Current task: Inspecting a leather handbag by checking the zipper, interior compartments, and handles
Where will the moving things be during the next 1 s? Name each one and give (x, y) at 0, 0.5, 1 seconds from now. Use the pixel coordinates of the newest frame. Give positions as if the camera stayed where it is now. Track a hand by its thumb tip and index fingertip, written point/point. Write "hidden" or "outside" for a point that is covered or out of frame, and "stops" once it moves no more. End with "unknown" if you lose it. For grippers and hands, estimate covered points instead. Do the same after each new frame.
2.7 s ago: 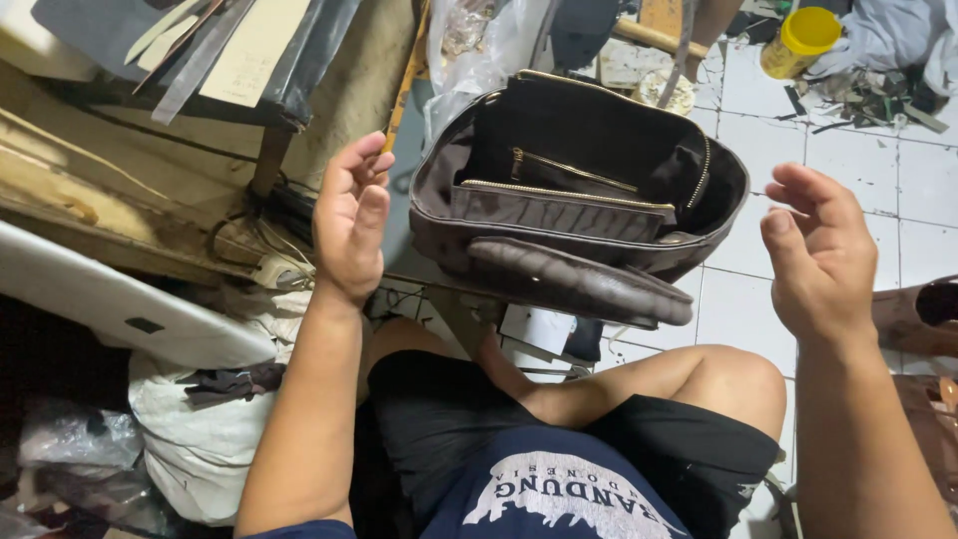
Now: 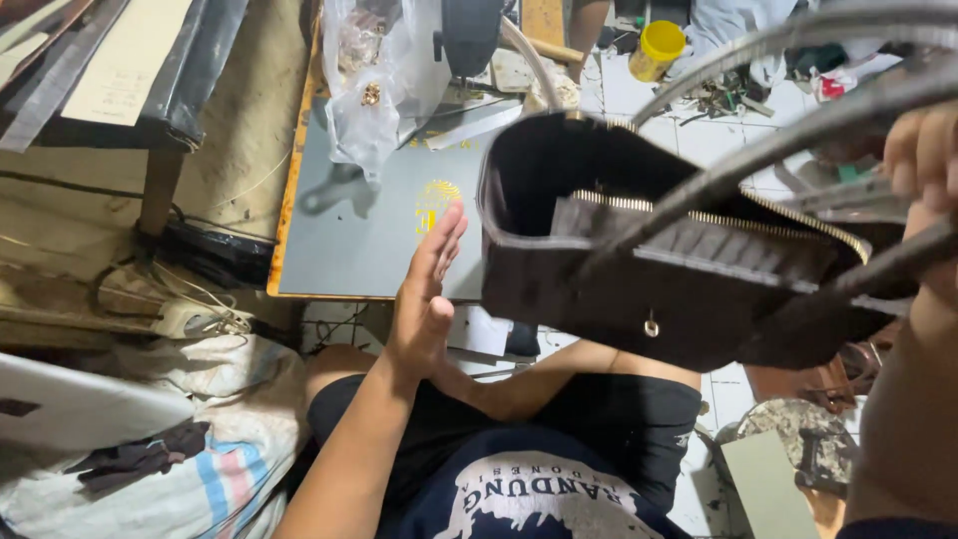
dark brown leather handbag: (681, 247) (609, 291) (609, 307)
left hand: (441, 308)/(453, 215) (441, 377)/(434, 240) (454, 427)/(430, 268)
right hand: (950, 190)/(956, 195) (788, 215)/(823, 279) (788, 375)/(823, 351)

